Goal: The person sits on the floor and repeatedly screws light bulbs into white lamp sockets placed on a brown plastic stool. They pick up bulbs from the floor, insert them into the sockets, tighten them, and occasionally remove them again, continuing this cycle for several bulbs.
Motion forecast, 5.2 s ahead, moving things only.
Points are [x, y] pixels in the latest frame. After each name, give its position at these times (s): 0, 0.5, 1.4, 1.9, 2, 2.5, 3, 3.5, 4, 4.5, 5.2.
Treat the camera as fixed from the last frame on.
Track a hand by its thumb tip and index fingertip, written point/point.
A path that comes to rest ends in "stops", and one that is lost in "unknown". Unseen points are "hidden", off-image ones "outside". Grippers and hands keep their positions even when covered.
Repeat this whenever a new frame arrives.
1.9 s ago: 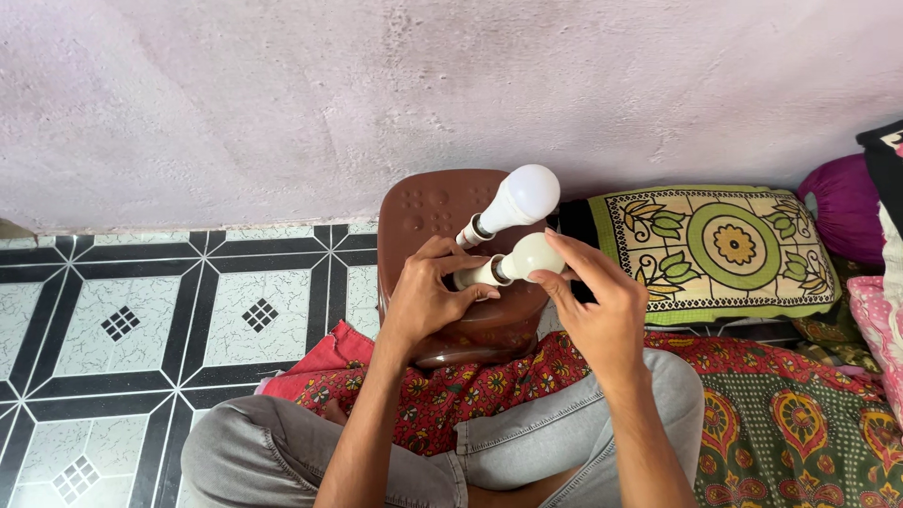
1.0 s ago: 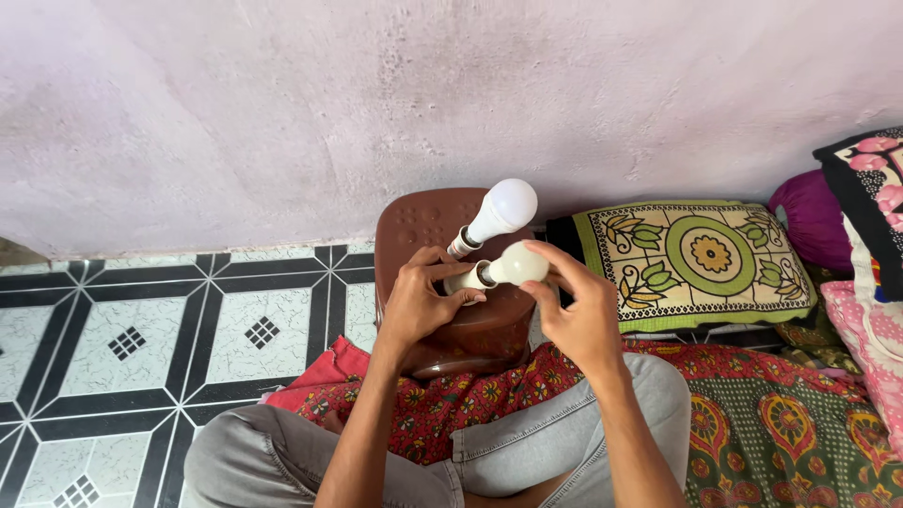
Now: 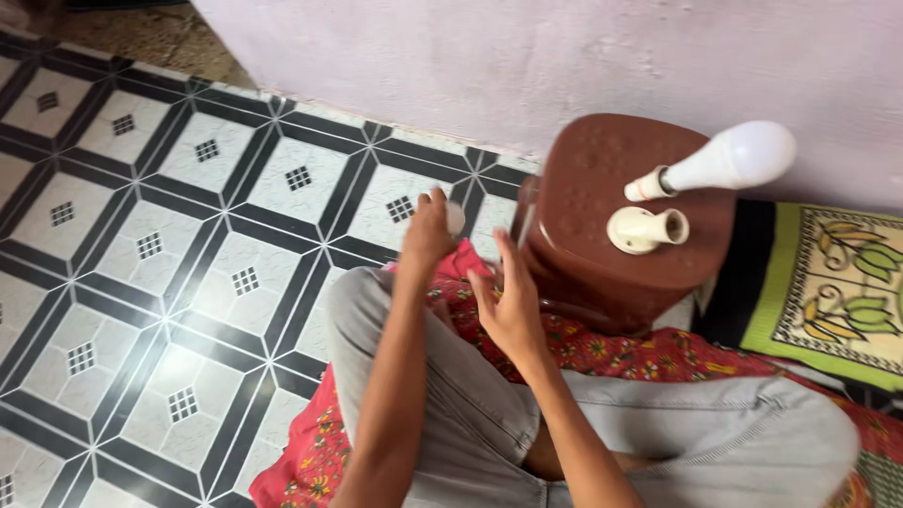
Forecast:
small cream light bulb: [450, 217] [455, 230] [463, 253] stops
large white LED bulb: [734, 158] [734, 158] [734, 158] [730, 174] [731, 175] [783, 194] [788, 270] [756, 278] [741, 279] [729, 280] [718, 282]
left hand: [456, 236]/[445, 190] [471, 251]/[452, 227] [643, 208]/[665, 169] [644, 210]/[656, 180] [641, 213]/[654, 185] [647, 212]/[654, 180] [650, 226]/[649, 193] [657, 268]/[662, 227] [657, 267]/[665, 228] [653, 267]/[668, 233] [634, 263]/[665, 232]
right hand: [473, 272]/[496, 227] [474, 294]/[476, 270] [745, 174]/[850, 131] [706, 186]/[781, 136] [710, 187]/[785, 136] [780, 215]/[877, 173] [799, 305]/[887, 269] [753, 311]/[824, 282] [729, 308]/[796, 283] [720, 305]/[800, 272] [697, 300]/[765, 277]

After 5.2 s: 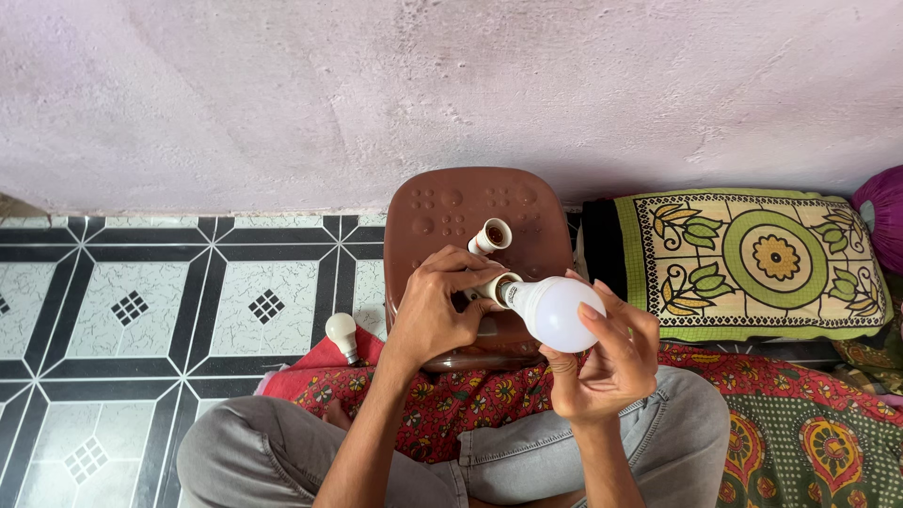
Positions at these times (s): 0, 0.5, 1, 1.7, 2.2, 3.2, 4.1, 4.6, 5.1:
small cream light bulb: [341, 333] [341, 333] [341, 333] [341, 333] [341, 333] [341, 333] [341, 333] [341, 333] [325, 309]
large white LED bulb: [556, 310] [555, 306] [551, 302] [550, 303] [557, 295] [547, 295] [645, 273] [395, 359] [354, 374]
left hand: [489, 307]/[503, 271] [492, 303]/[502, 270] [490, 303]/[499, 271] [497, 308]/[499, 271] [497, 308]/[497, 269] [493, 309]/[493, 274] [483, 299]/[477, 259] [318, 275]/[310, 262] [325, 311]/[317, 296]
right hand: [541, 340]/[583, 304] [540, 328]/[585, 293] [533, 325]/[584, 282] [525, 332]/[585, 271] [544, 317]/[596, 259] [539, 328]/[579, 260] [702, 301]/[702, 260] [408, 390]/[438, 331] [360, 397]/[365, 356]

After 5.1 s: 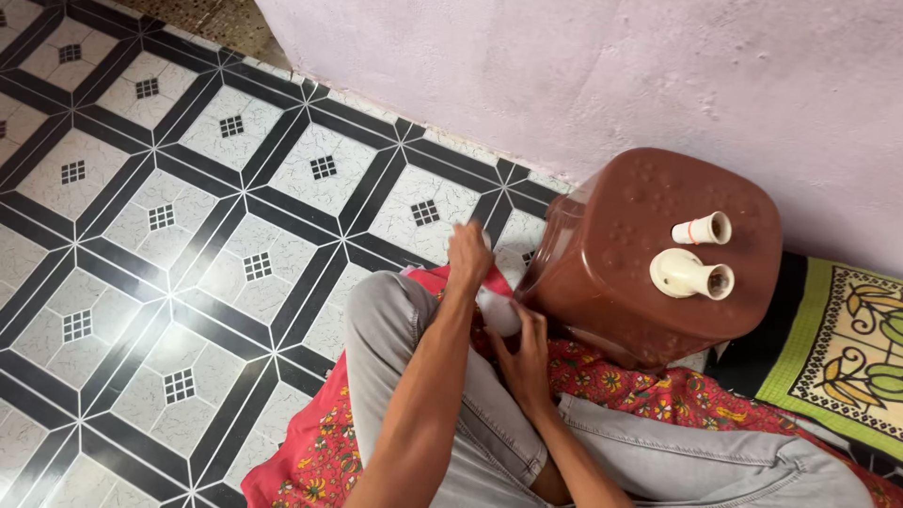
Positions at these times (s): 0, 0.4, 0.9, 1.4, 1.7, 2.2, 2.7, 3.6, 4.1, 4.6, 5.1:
small cream light bulb: [483, 240] [512, 168] [668, 277] [838, 405] [860, 351] [824, 353] [818, 349] [834, 352] [824, 357] [847, 354] [849, 349]
large white LED bulb: [497, 309] [502, 287] [510, 288] stops
left hand: [478, 241]/[477, 225] [503, 169]/[497, 164] [633, 282]/[657, 235] [771, 385]/[797, 312] [748, 361]/[763, 286] [741, 344]/[763, 294] [730, 332]/[757, 294] [743, 342]/[756, 296] [738, 343]/[754, 295] [734, 339]/[754, 299] [731, 336]/[753, 300]
right hand: [492, 331]/[515, 300] [501, 301]/[524, 280] [554, 331]/[554, 315] [872, 431]/[851, 377] [812, 361]/outside [769, 367]/[878, 369] [777, 362]/[854, 358] [826, 380]/outside [811, 382]/[885, 369] [795, 371]/[878, 338] [815, 363]/[864, 332]

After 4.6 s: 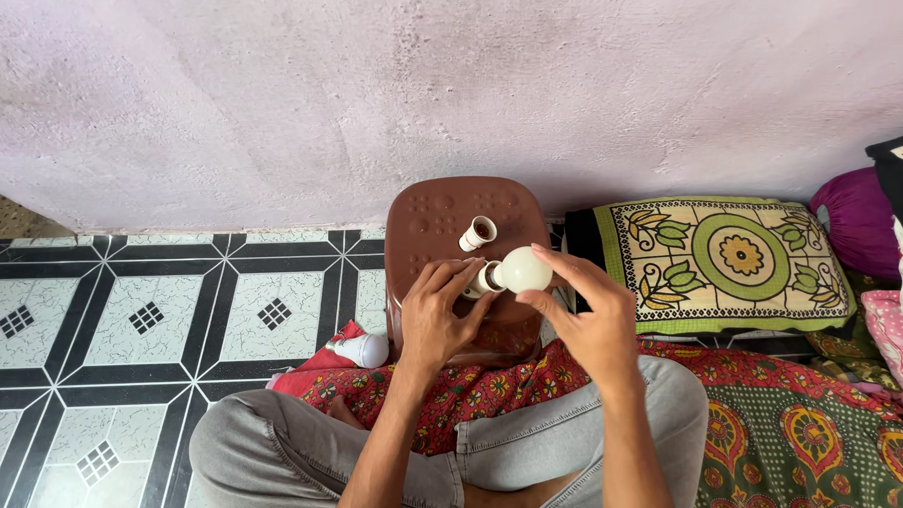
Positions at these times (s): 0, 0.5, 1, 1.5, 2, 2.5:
small cream light bulb: [523, 271] [527, 265] [635, 267] [572, 312] [565, 308] [509, 320]
left hand: [491, 293]/[482, 259] [491, 293]/[484, 259] [497, 296]/[469, 252] [586, 381]/[598, 377] [336, 248]/[338, 247] [286, 282]/[268, 282]
right hand: [518, 297]/[539, 246] [528, 283]/[537, 245] [665, 277]/[664, 256] [562, 317]/[572, 299] [555, 313]/[567, 293] [369, 338]/[362, 329]

